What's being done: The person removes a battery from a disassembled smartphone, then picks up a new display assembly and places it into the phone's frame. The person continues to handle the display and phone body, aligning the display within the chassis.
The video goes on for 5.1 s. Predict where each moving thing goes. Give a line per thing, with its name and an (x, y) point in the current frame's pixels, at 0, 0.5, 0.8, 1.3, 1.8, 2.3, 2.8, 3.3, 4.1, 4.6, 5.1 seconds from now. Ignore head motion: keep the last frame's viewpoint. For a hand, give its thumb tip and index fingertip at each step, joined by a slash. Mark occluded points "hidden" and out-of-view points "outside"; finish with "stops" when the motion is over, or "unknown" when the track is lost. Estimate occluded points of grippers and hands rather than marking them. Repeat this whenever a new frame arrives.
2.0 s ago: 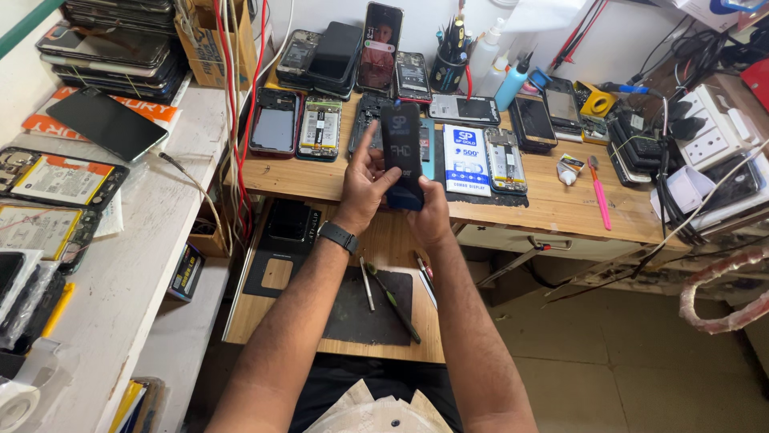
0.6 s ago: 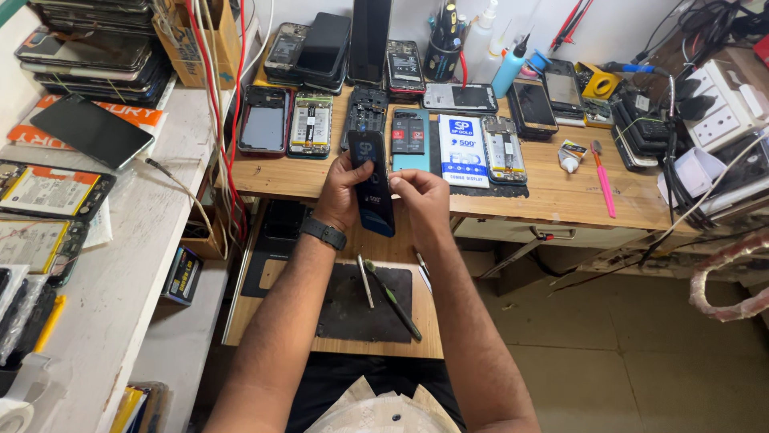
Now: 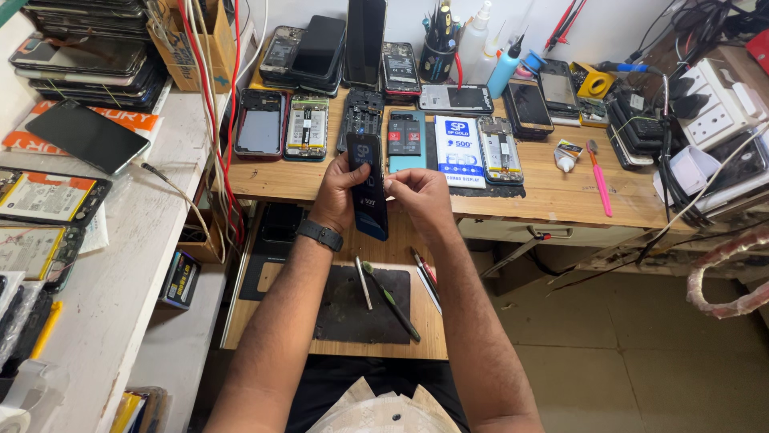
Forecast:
smartphone with new SP Gold display: (368, 186) (369, 187) (378, 186) (382, 188) stops
left hand: (367, 162)/(369, 154) (371, 165)/(373, 156) (386, 168)/(387, 160) (391, 172)/(390, 164) (393, 172)/(391, 165) (393, 172)/(390, 165) (393, 172)/(391, 165) (393, 172)/(391, 166) (393, 173)/(391, 167) (389, 163)/(390, 161) (373, 152)/(390, 156)
right hand: (387, 181)/(385, 183) (389, 182)/(388, 184) (402, 184)/(399, 185) (407, 187)/(403, 187) (408, 188)/(403, 186) (408, 187)/(403, 186) (408, 188)/(403, 186) (409, 188)/(403, 186) (408, 187)/(403, 186) (405, 184)/(402, 178) (389, 197)/(395, 182)

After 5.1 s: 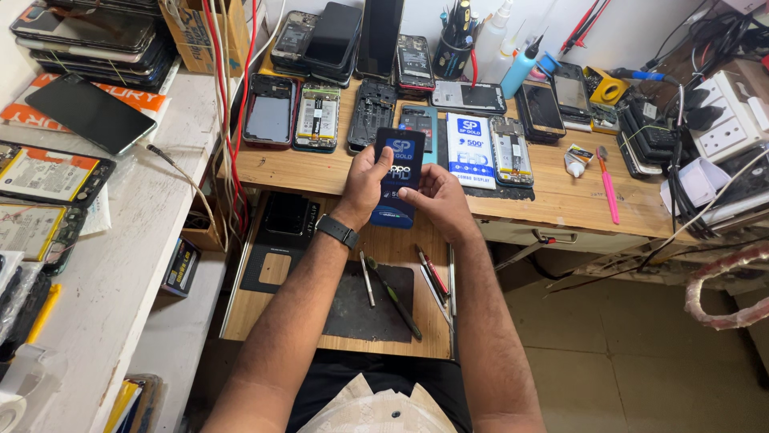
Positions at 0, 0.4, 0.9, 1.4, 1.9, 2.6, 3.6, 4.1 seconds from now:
smartphone with new SP Gold display: (396, 178) (396, 177) (402, 174) (401, 174) (388, 152) stops
left hand: (387, 146)/(404, 150) (386, 145)/(401, 151) (384, 141)/(410, 161) (380, 138)/(409, 157) (359, 130)/(393, 135) (369, 138)/(396, 146) stops
right hand: (401, 193)/(407, 178) (399, 194)/(397, 181) (403, 191)/(400, 177) (402, 188)/(400, 174) (393, 157)/(390, 147) stops

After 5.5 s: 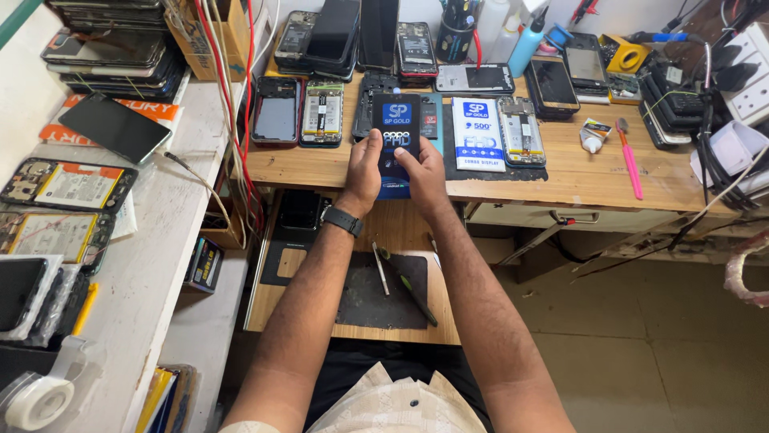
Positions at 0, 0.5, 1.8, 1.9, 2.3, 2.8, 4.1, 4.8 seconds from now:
right hand: (398, 150)/(396, 139) (397, 150)/(394, 140) (419, 141)/(398, 139) (417, 141)/(398, 139) (409, 144)/(395, 138) stops

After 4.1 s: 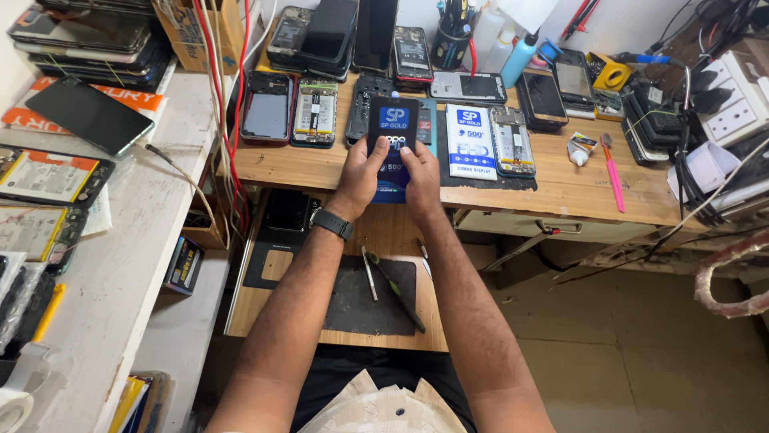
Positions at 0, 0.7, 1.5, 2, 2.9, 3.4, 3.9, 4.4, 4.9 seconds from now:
left hand: (383, 138)/(398, 136) (382, 137)/(396, 136) (374, 133)/(395, 140) stops
right hand: (406, 149)/(393, 143) (405, 150)/(392, 144) (405, 149)/(392, 143) (391, 157)/(392, 143) (399, 162)/(392, 141) (402, 167)/(393, 144) stops

